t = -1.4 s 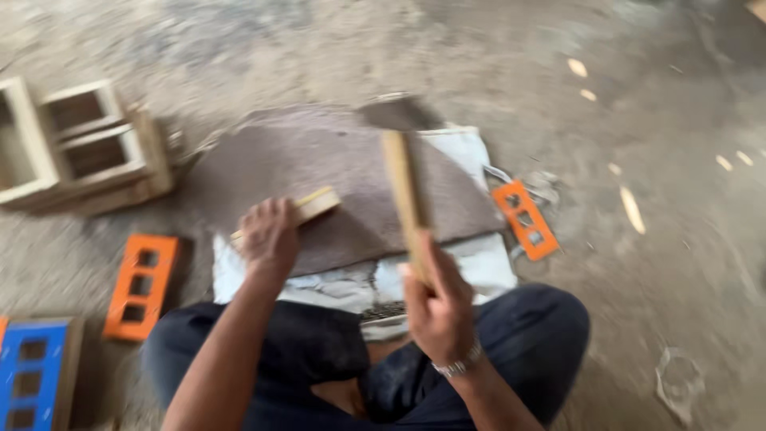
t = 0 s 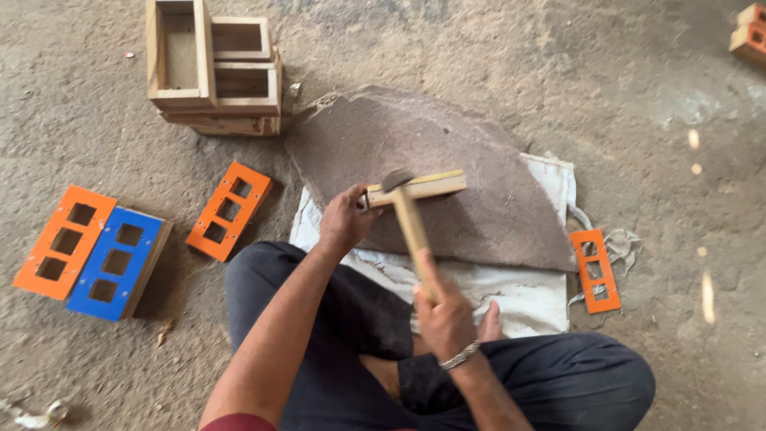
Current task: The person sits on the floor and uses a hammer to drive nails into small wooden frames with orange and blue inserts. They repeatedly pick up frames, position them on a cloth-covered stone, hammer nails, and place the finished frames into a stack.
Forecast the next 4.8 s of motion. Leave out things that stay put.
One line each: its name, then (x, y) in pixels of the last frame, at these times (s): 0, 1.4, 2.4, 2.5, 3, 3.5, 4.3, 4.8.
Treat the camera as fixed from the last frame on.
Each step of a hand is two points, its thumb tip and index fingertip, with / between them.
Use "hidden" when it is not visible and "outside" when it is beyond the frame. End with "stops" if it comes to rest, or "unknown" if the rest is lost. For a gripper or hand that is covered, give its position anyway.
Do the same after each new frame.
hammer with wooden handle: (410, 227) (461, 234) (464, 241) (464, 241) (464, 241) (464, 241) (471, 244) (477, 242)
small wooden box frame: (419, 188) (398, 209) (376, 220) (380, 217) (383, 208) stops
orange three-hole plate: (229, 211) (400, 199) (378, 208) (380, 206) (384, 200) stops
left hand: (380, 210)/(374, 190) (379, 220)/(375, 180) (343, 227)/(344, 179) (332, 229)/(340, 177) (344, 224)/(346, 166) (360, 227)/(344, 206) (420, 323)/(425, 309) (428, 309)/(430, 307)
right hand: (422, 286)/(429, 248) (439, 266)/(460, 244) (415, 240)/(417, 182) (425, 239)/(414, 179) (425, 235)/(421, 169) (397, 236)/(444, 189) (460, 289)/(494, 257) (464, 288)/(487, 261)

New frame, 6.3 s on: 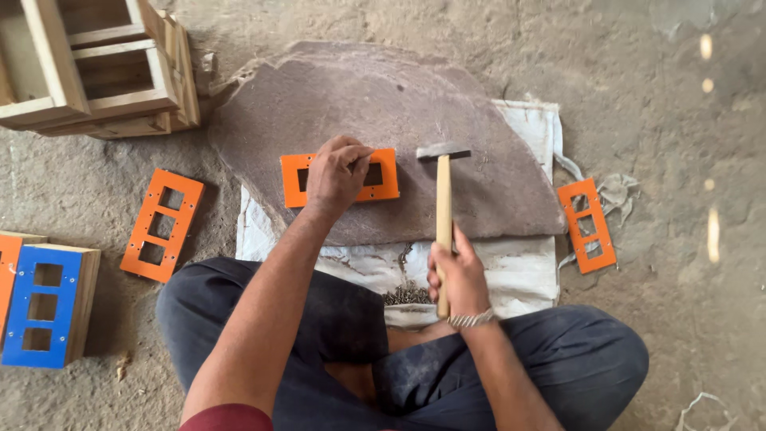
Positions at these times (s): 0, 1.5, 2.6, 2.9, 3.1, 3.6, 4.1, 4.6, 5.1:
hammer with wooden handle: (444, 215) (408, 204) (452, 221) (457, 217) (456, 218) (450, 215) (450, 218) (455, 218) (459, 217)
small wooden box frame: (342, 184) (342, 184) (346, 186) (344, 185) (360, 184) stops
orange three-hole plate: (341, 177) (341, 177) (344, 178) (343, 177) (359, 175) stops
left hand: (368, 156)/(370, 154) (361, 153)/(344, 122) (344, 165)/(333, 126) (304, 204)/(310, 136) (318, 200)/(321, 135) (402, 292)/(403, 280) (401, 269)/(398, 265) (321, 153)/(322, 146) (331, 159)/(332, 153)
right hand: (435, 248)/(446, 221) (416, 253)/(430, 210) (438, 263)/(463, 227) (446, 245)/(462, 219) (446, 245)/(462, 217) (434, 242)/(455, 216) (437, 242)/(454, 214) (444, 248)/(460, 218) (440, 259)/(468, 227)

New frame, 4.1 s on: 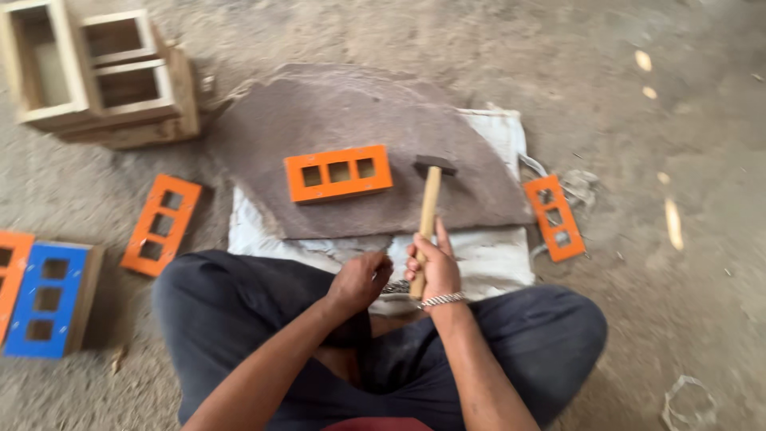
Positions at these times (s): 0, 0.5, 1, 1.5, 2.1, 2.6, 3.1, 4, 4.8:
hammer with wooden handle: (427, 215) (432, 215) (435, 213) (374, 191) (359, 187) (365, 162) (350, 199) (440, 213) (435, 211)
left hand: (386, 269)/(383, 265) (308, 161)/(309, 155) (317, 166)/(318, 160) (317, 161)/(316, 149) (320, 162)/(296, 141) (308, 162)/(285, 139) (303, 163)/(286, 148) (339, 232)/(328, 179) (400, 286)/(396, 269)
right hand: (416, 237)/(433, 214) (423, 243)/(437, 217) (419, 252)/(445, 223) (383, 251)/(393, 211) (372, 240)/(373, 200) (384, 226)/(393, 182) (367, 243)/(368, 208) (426, 244)/(449, 218) (420, 242)/(443, 213)

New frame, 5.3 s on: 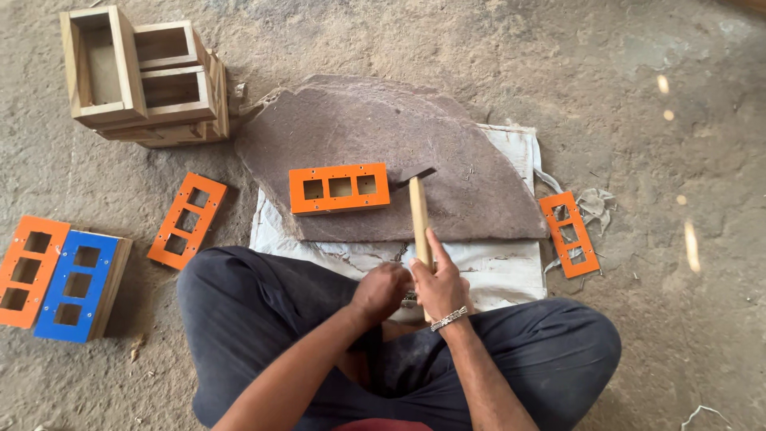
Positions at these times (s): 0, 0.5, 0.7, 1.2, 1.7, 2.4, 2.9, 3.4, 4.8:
hammer with wooden handle: (420, 227) (427, 228) (427, 226) (423, 218) (398, 209) (398, 209) (578, 214) (434, 217) (426, 222)
left hand: (410, 286)/(407, 285) (354, 168)/(353, 163) (360, 170)/(359, 167) (364, 173)/(365, 169) (365, 173)/(353, 154) (364, 173)/(345, 151) (348, 169)/(337, 146) (348, 167)/(340, 148) unknown
right hand: (412, 262)/(430, 229) (414, 257)/(436, 229) (414, 259)/(436, 231) (416, 264)/(435, 231) (403, 259)/(410, 221) (407, 260)/(413, 223) (470, 231)/(517, 211) (427, 264)/(445, 228) (413, 262)/(435, 235)

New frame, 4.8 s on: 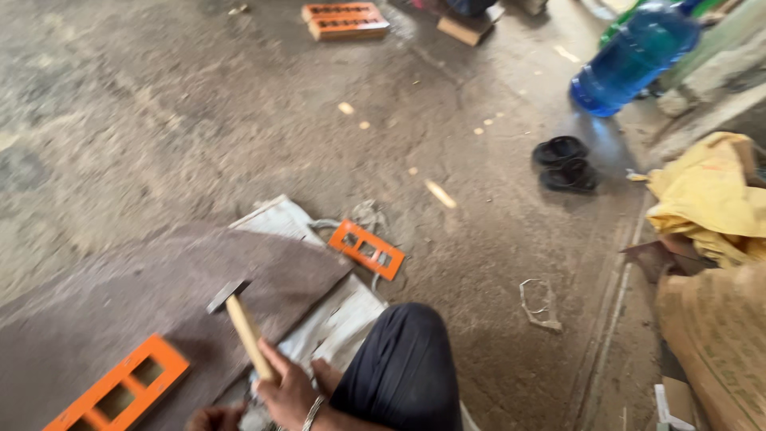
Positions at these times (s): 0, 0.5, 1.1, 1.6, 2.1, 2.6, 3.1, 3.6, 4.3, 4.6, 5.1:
hammer with wooden handle: (248, 338) (259, 335) (259, 337) (259, 337) (234, 350) (153, 396) (140, 392) (81, 345) (224, 345) (263, 330) (254, 332)
small wooden box frame: (120, 407) (120, 407) (120, 407) (120, 407) (120, 407) (120, 407) (120, 407) (120, 407) (120, 407) (133, 395) hidden
right hand: (263, 383)/(267, 339) (263, 378)/(270, 330) (265, 379)/(273, 331) (264, 380)/(273, 331) (263, 399)/(255, 352) (207, 427)/(176, 392) (198, 426)/(161, 396) (163, 408)/(129, 376) (261, 387)/(248, 345) (273, 369)/(274, 321) (297, 351)/(280, 334)

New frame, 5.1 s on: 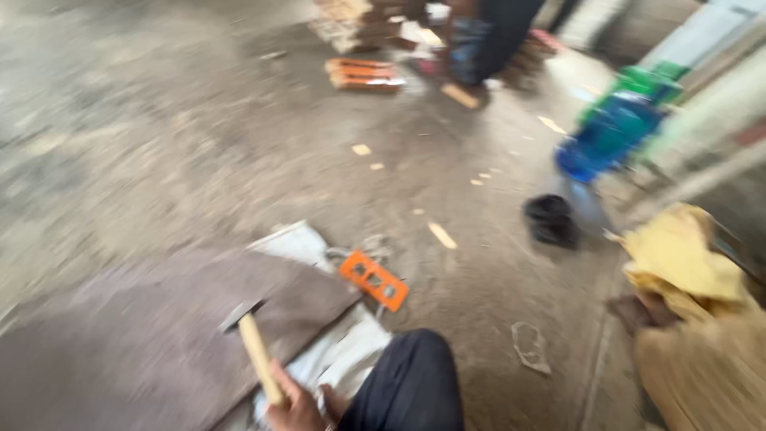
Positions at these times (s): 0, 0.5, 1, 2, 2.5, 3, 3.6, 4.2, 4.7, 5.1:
hammer with wooden handle: (257, 356) (262, 350) (263, 354) (249, 356) (250, 356) (252, 354) (268, 338) (257, 366) (185, 424) (224, 369)
small wooden box frame: hidden hidden hidden hidden hidden (140, 394) (121, 407) (102, 424) (169, 369) (160, 386)
small wooden box frame: hidden hidden hidden hidden hidden (142, 394) (119, 408) (99, 427) (166, 372) (157, 389)
left hand: (297, 382)/(261, 354) (305, 374)/(270, 359) (316, 379)/(269, 359) unknown
right hand: (299, 378)/(281, 361) (310, 374)/(282, 366) (293, 383)/(285, 359) (256, 389)/(264, 348) (252, 397)/(257, 355) (258, 405)/(263, 362) (277, 404)/(299, 369) (276, 421)/(273, 374) outside/(217, 427) (260, 421)/(250, 373)

